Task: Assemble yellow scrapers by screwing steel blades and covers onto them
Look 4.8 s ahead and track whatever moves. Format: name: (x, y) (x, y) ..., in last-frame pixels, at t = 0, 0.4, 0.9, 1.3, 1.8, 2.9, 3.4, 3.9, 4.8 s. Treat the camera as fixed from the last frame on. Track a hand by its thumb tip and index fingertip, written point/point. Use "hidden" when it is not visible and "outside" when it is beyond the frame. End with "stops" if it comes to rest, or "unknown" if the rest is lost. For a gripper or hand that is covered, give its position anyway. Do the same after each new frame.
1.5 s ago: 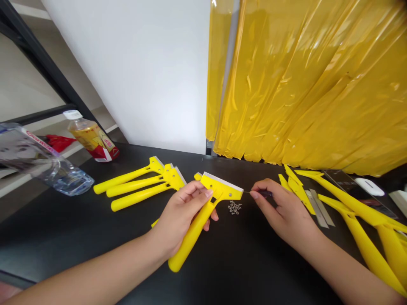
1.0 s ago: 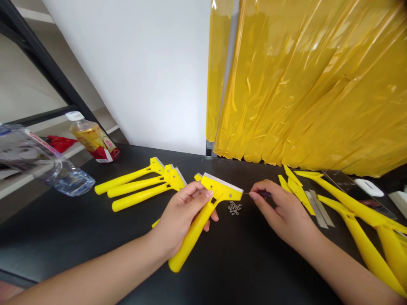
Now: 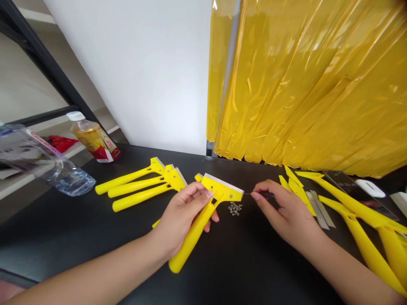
yellow scraper with steel blade: (202, 219) (201, 219) (201, 219) (201, 220) (202, 224) (211, 241) (211, 241) (211, 242) (206, 237)
small screwdriver with dark handle: (261, 194) (266, 193) (267, 192) (265, 193) (274, 193) (268, 218) (264, 223) (263, 220) (260, 217)
left hand: (214, 190)/(212, 199) (213, 190)/(211, 200) (214, 190)/(212, 199) (214, 190)/(212, 200) (217, 194)/(215, 202) (228, 216)/(223, 219) (229, 216)/(224, 220) (228, 215)/(223, 217) (224, 208)/(223, 210)
right hand: (255, 196)/(255, 196) (259, 195)/(260, 194) (260, 193)/(261, 193) (258, 194)/(259, 195) (271, 190)/(272, 191) (269, 222)/(266, 218) (266, 230)/(262, 226) (264, 227)/(262, 222) (262, 225)/(258, 219)

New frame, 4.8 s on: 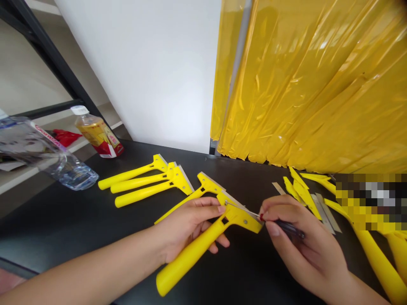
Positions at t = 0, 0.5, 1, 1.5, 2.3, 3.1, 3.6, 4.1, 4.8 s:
yellow scraper with steel blade: (209, 237) (209, 235) (209, 235) (209, 236) (209, 236) (214, 228) (215, 228) (215, 227) (207, 226)
small screwdriver with dark handle: (266, 219) (265, 219) (261, 220) (262, 220) (263, 219) (261, 217) (257, 214) (262, 218) (260, 212)
right hand: (268, 228)/(264, 221) (267, 227)/(263, 222) (263, 230)/(259, 224) (265, 228)/(260, 222) (267, 228)/(263, 225) (264, 220)/(261, 224) (261, 214)/(261, 220) (266, 222)/(264, 227) (263, 219)/(262, 221)

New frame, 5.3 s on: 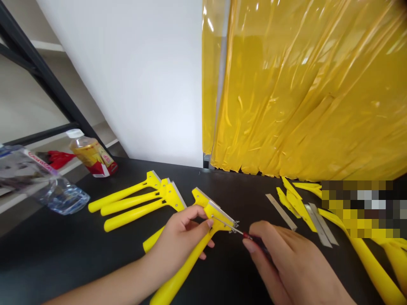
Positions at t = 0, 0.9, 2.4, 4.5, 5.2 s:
yellow scraper with steel blade: (195, 253) (192, 250) (189, 249) (150, 231) (150, 231)
small screwdriver with dark handle: (247, 236) (243, 236) (243, 234) (258, 253) (274, 225)
yellow scraper handle: (362, 252) (362, 252) (362, 252) (239, 242) (211, 252)
flat steel blade: (281, 211) (281, 211) (281, 211) (281, 211) (264, 209)
left hand: (216, 220)/(211, 224) (213, 218)/(210, 222) (209, 217)/(209, 216) (221, 224)/(236, 221) (223, 227)/(222, 254)
right hand: (252, 238)/(253, 244) (248, 240)/(251, 248) (244, 236)/(249, 258) (243, 278)/(251, 268) (279, 225)/(268, 214)

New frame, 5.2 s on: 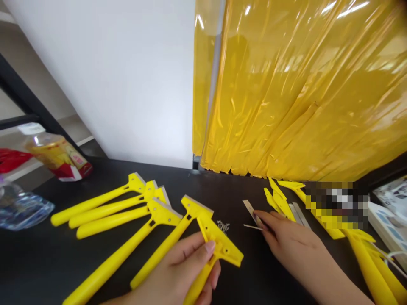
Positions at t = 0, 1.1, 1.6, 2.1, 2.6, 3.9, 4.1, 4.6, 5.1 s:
yellow scraper handle: (203, 274) hidden outside (222, 303) outside (213, 298) (212, 297) (209, 300) outside
flat steel blade: (253, 213) (249, 226) (241, 270) (236, 265) (239, 280) (235, 270) (234, 267) (230, 271) (232, 280)
yellow plastic blade cover: (277, 190) (277, 190) (277, 190) (277, 190) (277, 190) (277, 190) (277, 190) (275, 190) (272, 198)
yellow plastic blade cover: (272, 202) (272, 202) (272, 202) (272, 202) (272, 202) (272, 202) (273, 203) (257, 211) (257, 211)
yellow plastic blade cover: (284, 207) (284, 207) (284, 207) (284, 207) (284, 207) (284, 207) (281, 205) (270, 223) (270, 223)
right hand: (266, 228)/(256, 217) (248, 227)/(255, 242) (233, 259)/(246, 267) (233, 264)/(244, 273) (234, 272)/(249, 277) (256, 227)/(260, 246) (283, 202)/(277, 194) (285, 205)/(275, 192) (272, 200)/(278, 200)

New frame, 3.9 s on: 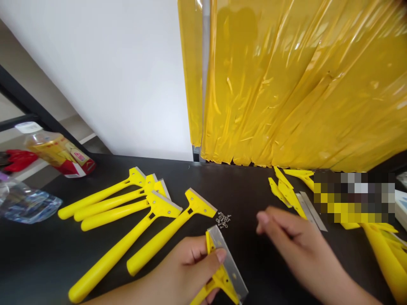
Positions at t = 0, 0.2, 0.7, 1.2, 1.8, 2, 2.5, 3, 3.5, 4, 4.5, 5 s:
small screwdriver with dark handle: hidden hidden hidden hidden hidden (267, 253) (255, 263) (257, 264) (271, 267) (289, 271) (258, 257) (241, 249)
yellow scraper handle: (207, 289) (205, 288) (203, 290) (201, 297) (199, 294) (200, 293) (199, 294) (199, 297) (205, 267) (193, 275) (181, 278) (179, 270)
flat steel blade: (229, 263) (227, 260) (225, 261) (227, 267) (227, 261) (226, 264) (224, 241) (226, 247) (229, 242) (234, 234) (211, 216) (204, 211)
yellow plastic blade cover: (284, 179) (284, 179) (280, 178) (278, 186) (255, 228) (231, 250) (223, 257) (222, 257) (221, 249) (226, 245) (208, 225) (202, 220)
yellow plastic blade cover: (279, 192) (278, 192) (260, 202) stops
yellow plastic blade cover: (291, 198) (287, 194) (274, 213) stops
left hand: (232, 248)/(221, 281) (227, 243)/(218, 277) (227, 244)/(220, 278) (229, 248)/(219, 283) (227, 244)/(221, 272) (228, 246)/(223, 270) (232, 255)/(224, 271) (229, 254)/(223, 265) (223, 260)/(223, 268) (214, 263)/(209, 231) (208, 225)/(209, 252) (203, 219)/(204, 249)
right hand: (257, 217)/(262, 236) (289, 190)/(283, 182) (291, 193)/(281, 180) (277, 188)/(283, 188) (256, 219)/(256, 224) (229, 247)/(237, 255) (224, 256)/(234, 261) (225, 261)/(235, 272) (239, 258)/(249, 271) (243, 265)/(251, 281) (242, 227)/(228, 228) (232, 237)/(227, 234)

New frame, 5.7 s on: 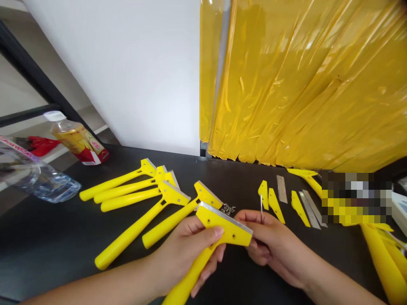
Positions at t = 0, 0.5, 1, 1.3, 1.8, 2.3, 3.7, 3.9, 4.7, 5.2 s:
small screwdriver with dark handle: (262, 220) (263, 222) (260, 222) (264, 223) (262, 194) (262, 194) (256, 205) (258, 205) (262, 207) (279, 218)
yellow scraper handle: (198, 264) (192, 261) (193, 256) (191, 256) (187, 248) (187, 246) (187, 246) (187, 246) (186, 238) (187, 248)
flat steel blade: (226, 218) (221, 207) (222, 207) (219, 206) (211, 196) (212, 198) (211, 198) (210, 198) (203, 190) (212, 199)
yellow plastic blade cover: (224, 227) (219, 216) (218, 216) (217, 214) (209, 203) (209, 205) (208, 205) (208, 205) (201, 197) (209, 206)
left hand: (222, 226)/(221, 256) (218, 216)/(215, 241) (218, 215)/(216, 238) (215, 213)/(214, 234) (211, 205)/(208, 226) (212, 206)/(206, 226) (213, 206)/(205, 224) (212, 206)/(205, 224) (207, 198)/(207, 210) (215, 208)/(207, 224)
right hand: (235, 223)/(239, 232) (246, 216)/(242, 233) (245, 213)/(243, 234) (247, 224)/(238, 227) (262, 205)/(256, 197) (264, 198)/(258, 194) (256, 209)/(252, 205) (259, 207)/(255, 205) (261, 208)/(259, 208) (277, 224)/(274, 216)

